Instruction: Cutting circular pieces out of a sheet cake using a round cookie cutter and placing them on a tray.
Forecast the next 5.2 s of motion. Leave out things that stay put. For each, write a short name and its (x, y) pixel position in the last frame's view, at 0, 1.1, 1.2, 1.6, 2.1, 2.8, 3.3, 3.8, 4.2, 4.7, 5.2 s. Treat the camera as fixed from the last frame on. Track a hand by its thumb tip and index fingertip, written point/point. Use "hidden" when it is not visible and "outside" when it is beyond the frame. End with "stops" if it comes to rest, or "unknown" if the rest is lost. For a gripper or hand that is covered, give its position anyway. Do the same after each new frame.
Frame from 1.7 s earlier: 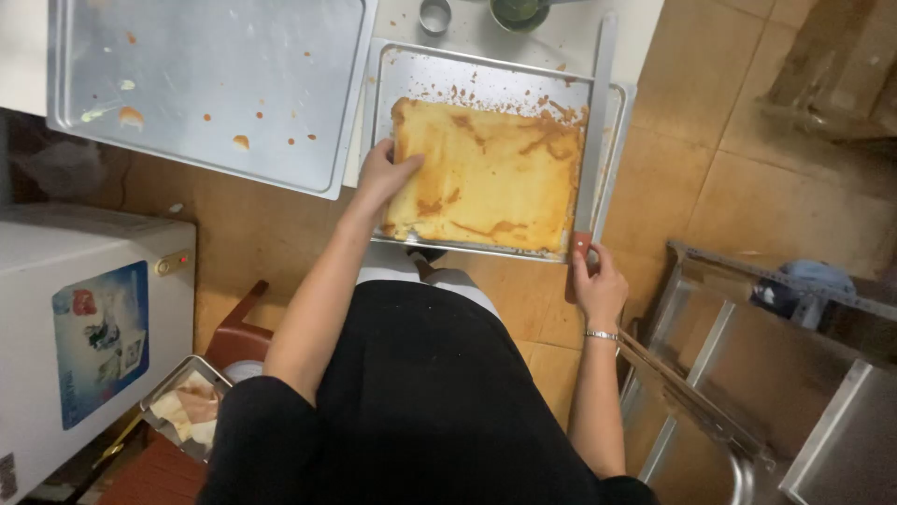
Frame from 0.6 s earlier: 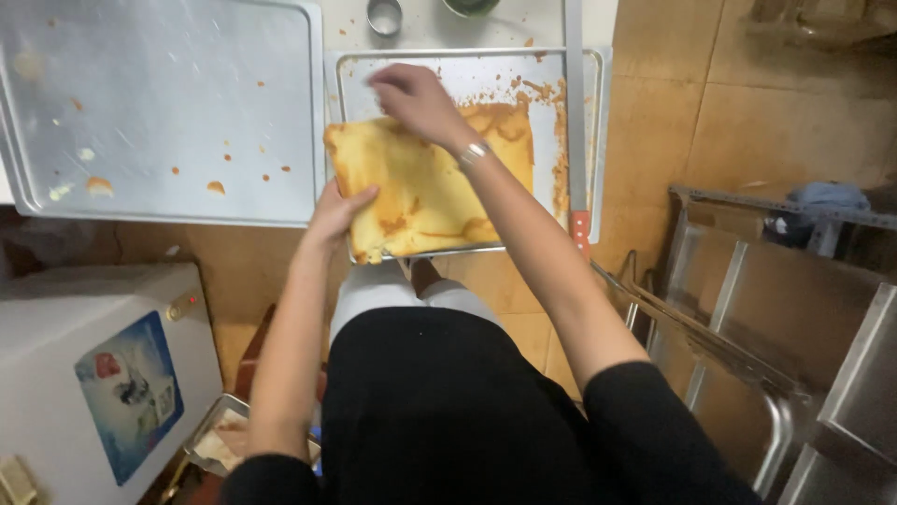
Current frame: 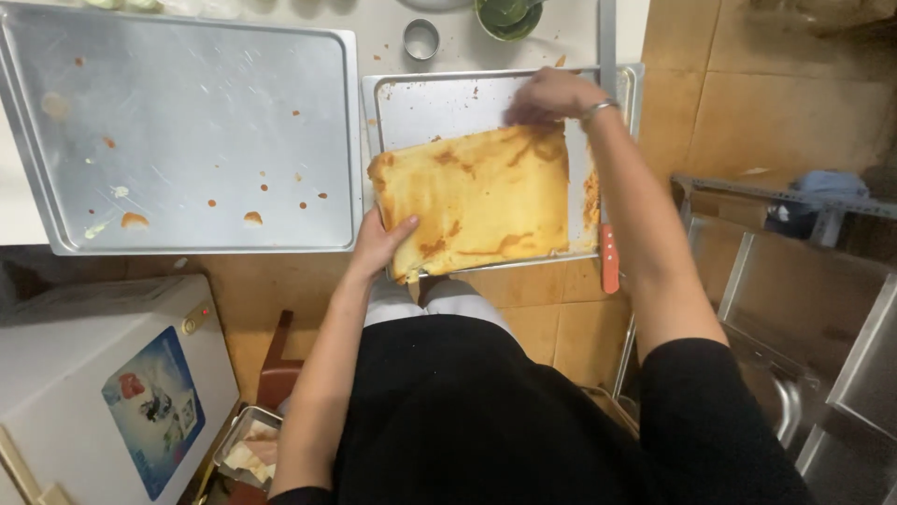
yellow sheet cake: (474, 199) (470, 180) (473, 180) (472, 176) (483, 165) (500, 156) stops
round metal cookie cutter: (421, 39) (421, 39) (421, 39) (421, 39) (421, 39) (425, 34) (433, 134) (430, 132) (433, 128) (429, 126) (425, 130)
left hand: (416, 218)/(410, 200) (414, 187)/(409, 172) (415, 188)/(411, 172) (400, 194)/(397, 176) (415, 172)/(403, 155) (412, 174)/(416, 173) (378, 107)/(381, 87) (378, 94)/(383, 81) stops
right hand: (512, 101)/(510, 117) (540, 162)/(556, 162) (534, 159)/(534, 168) (532, 160)/(543, 149) (542, 159)/(557, 152) (403, 38)/outside (402, 124)/(406, 78) (397, 123)/(398, 78) (396, 119)/(399, 74) (394, 118)/(394, 74) (396, 124)/(389, 81)

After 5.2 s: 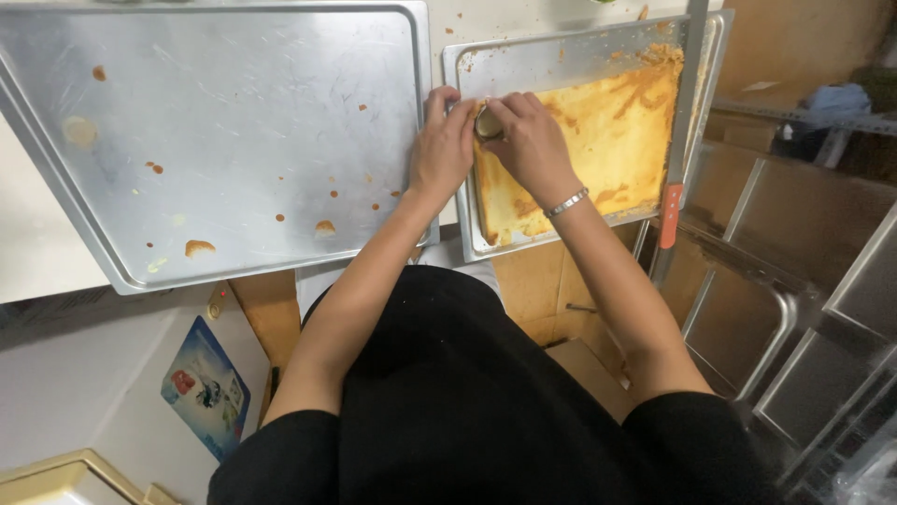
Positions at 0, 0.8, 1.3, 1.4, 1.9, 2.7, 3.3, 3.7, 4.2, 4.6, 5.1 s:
round metal cookie cutter: (491, 123) hidden hidden hidden hidden (481, 99) (599, 108) (579, 114) (576, 113) (562, 132) (544, 114)
round cake piece: hidden hidden hidden hidden hidden hidden (594, 94) (551, 103) (491, 106) (392, 81) (207, 45)
left hand: (472, 119)/(474, 102) (460, 124)/(467, 111) (426, 169)/(419, 131) (426, 176)/(412, 123) (429, 176)/(409, 117) (466, 138)/(459, 112) (479, 129)/(469, 125) (559, 132)/(547, 84) (510, 115)/(505, 85) (420, 99)/(400, 62) (296, 86)/(269, 55)
right hand: (491, 148)/(488, 102) (456, 82)/(468, 19) (465, 53)/outside (466, 53)/outside (465, 47)/outside (483, 111)/(476, 78) (630, 86)/(591, 81) (594, 96)/(574, 98) (585, 101)/(583, 97) (541, 146)/(567, 107) (532, 130)/(560, 92)

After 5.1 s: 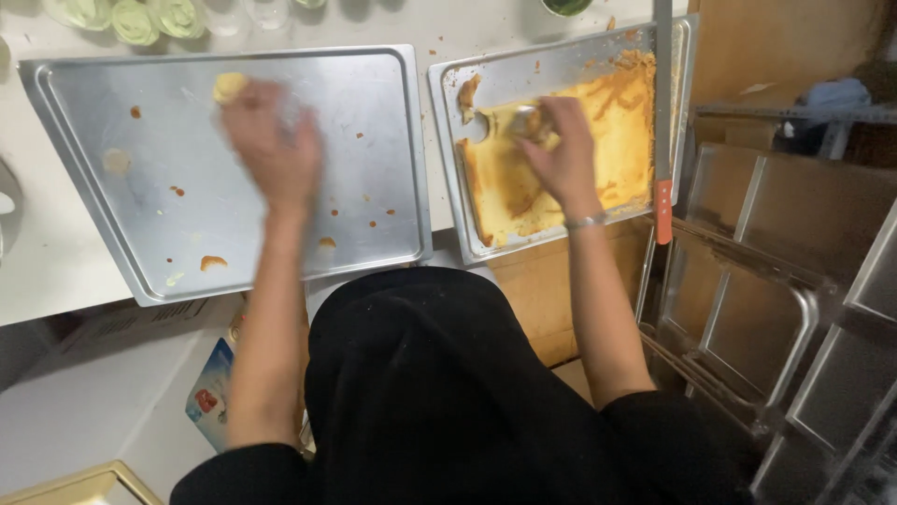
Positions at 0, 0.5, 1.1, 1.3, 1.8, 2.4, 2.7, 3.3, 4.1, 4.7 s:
round metal cookie cutter: (527, 122) (566, 151) (552, 153) (541, 141) (492, 171) (482, 165) (481, 164) (478, 163) (502, 155) (506, 183)
round cake piece: (230, 88) (243, 107) stops
round cake piece: hidden hidden hidden hidden hidden hidden hidden hidden (491, 154) (354, 144)
left hand: (307, 116)/(282, 91) (503, 172)/(491, 141) (495, 182)/(493, 145) (491, 188)/(491, 148) (469, 177)/(455, 141) (461, 177)/(457, 146) (458, 177)/(459, 150) (455, 173)/(462, 143) (450, 156)/(455, 133) (373, 148)/(351, 125)
right hand: (520, 138)/(541, 102) (553, 159)/(579, 132) (538, 166)/(563, 131) (527, 157)/(549, 120) (481, 193)/(498, 155) (478, 187)/(485, 148) (478, 186)/(483, 146) (471, 183)/(484, 146) (518, 153)/(511, 148) (500, 200)/(515, 167)

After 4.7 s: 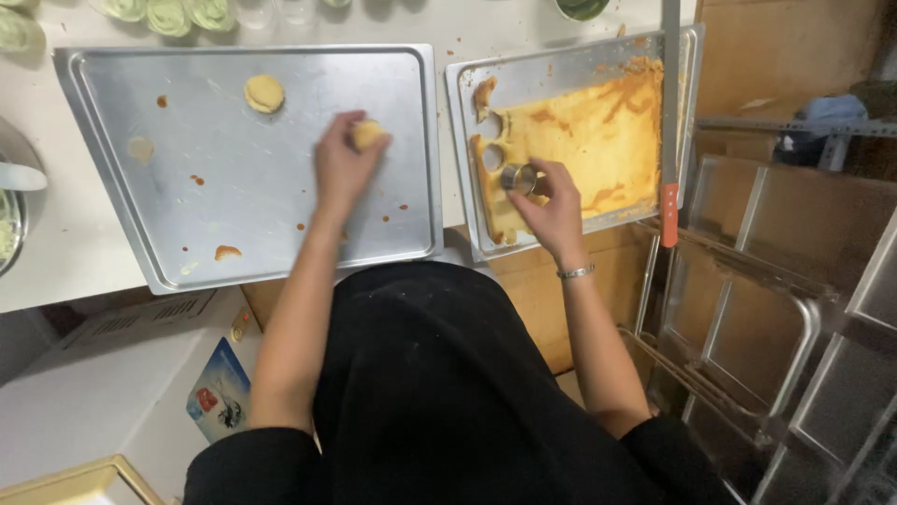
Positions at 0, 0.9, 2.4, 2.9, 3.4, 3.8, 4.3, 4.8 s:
round metal cookie cutter: (519, 178) (496, 183) (505, 208) (498, 208) (496, 204) (514, 205) (546, 216) (529, 226)
round cake piece: (367, 135) (326, 117) stops
round cake piece: hidden hidden hidden hidden hidden hidden (413, 191) (394, 193)
left hand: (387, 139)/(365, 116) (344, 138)/(310, 99) (386, 154)/(378, 119) (388, 160)/(381, 125) (470, 204)/(491, 186) (485, 177)/(487, 165) (424, 200)/(417, 186) (392, 209)/(387, 183)
right hand: (512, 195)/(528, 162) (488, 200)/(499, 166) (499, 227)/(513, 194) (494, 226)/(504, 194) (480, 212)/(507, 199) (516, 210)/(524, 205) (539, 230)/(559, 204) (520, 239)/(535, 211)

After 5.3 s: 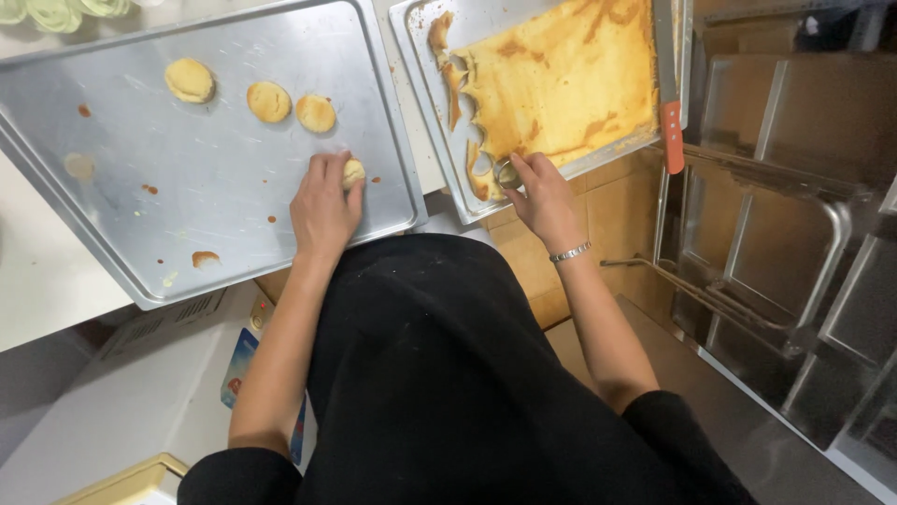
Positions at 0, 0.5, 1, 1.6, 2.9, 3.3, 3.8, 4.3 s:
round metal cookie cutter: (507, 173) (505, 169) (533, 166) (507, 146) (504, 154) (503, 144) (496, 122) (490, 114)
round cake piece: hidden hidden (490, 156) (331, 137) (299, 139) stops
round cake piece: hidden hidden hidden hidden (488, 148) (459, 147) (376, 146) (381, 147)
left hand: (360, 183)/(346, 154) (389, 174)/(380, 147) (505, 171)/(503, 160) (344, 139)/(324, 129) (490, 151)/(492, 141) (479, 159)/(479, 133) (385, 150)/(372, 124) (392, 160)/(379, 121)
right hand: (507, 194)/(512, 158) (493, 182)/(509, 156) (551, 174)/(544, 165) (506, 167)/(514, 126) (512, 163)/(507, 156) (513, 155)/(517, 143) (496, 145)/(497, 99) (492, 138)/(494, 96)

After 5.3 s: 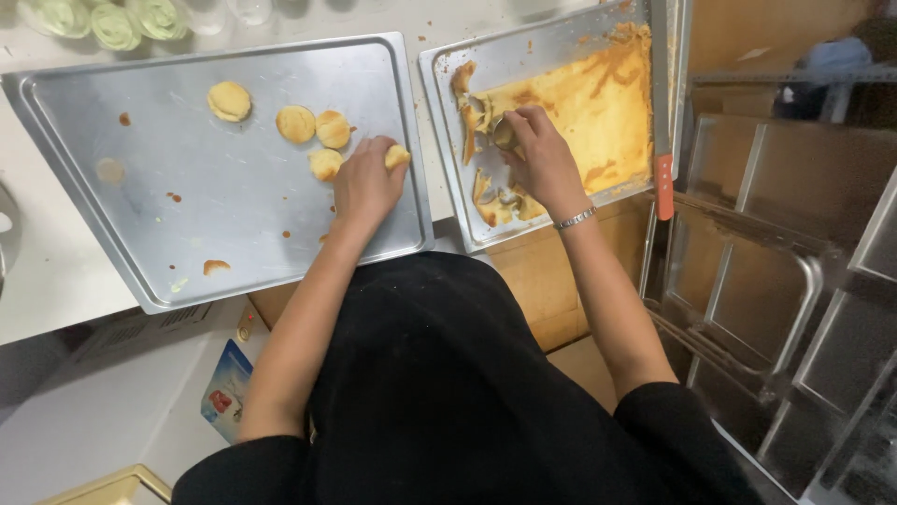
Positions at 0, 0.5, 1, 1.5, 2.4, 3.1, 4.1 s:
round metal cookie cutter: (503, 133) (498, 130) (494, 126) (492, 124) (515, 156) (519, 100) (520, 106)
round cake piece: hidden hidden hidden hidden (489, 152) (374, 112) (378, 81)
left hand: (406, 160)/(394, 146) (405, 161)/(392, 143) (413, 161)/(399, 142) (412, 161)/(398, 140) (501, 168)/(498, 137) (388, 115)/(367, 94) (463, 111)/(461, 96)
right hand: (503, 156)/(507, 117) (500, 153)/(498, 110) (498, 151)/(496, 110) (495, 146)/(494, 108) (520, 167)/(510, 158) (514, 120)/(527, 80) (524, 113)/(540, 97)

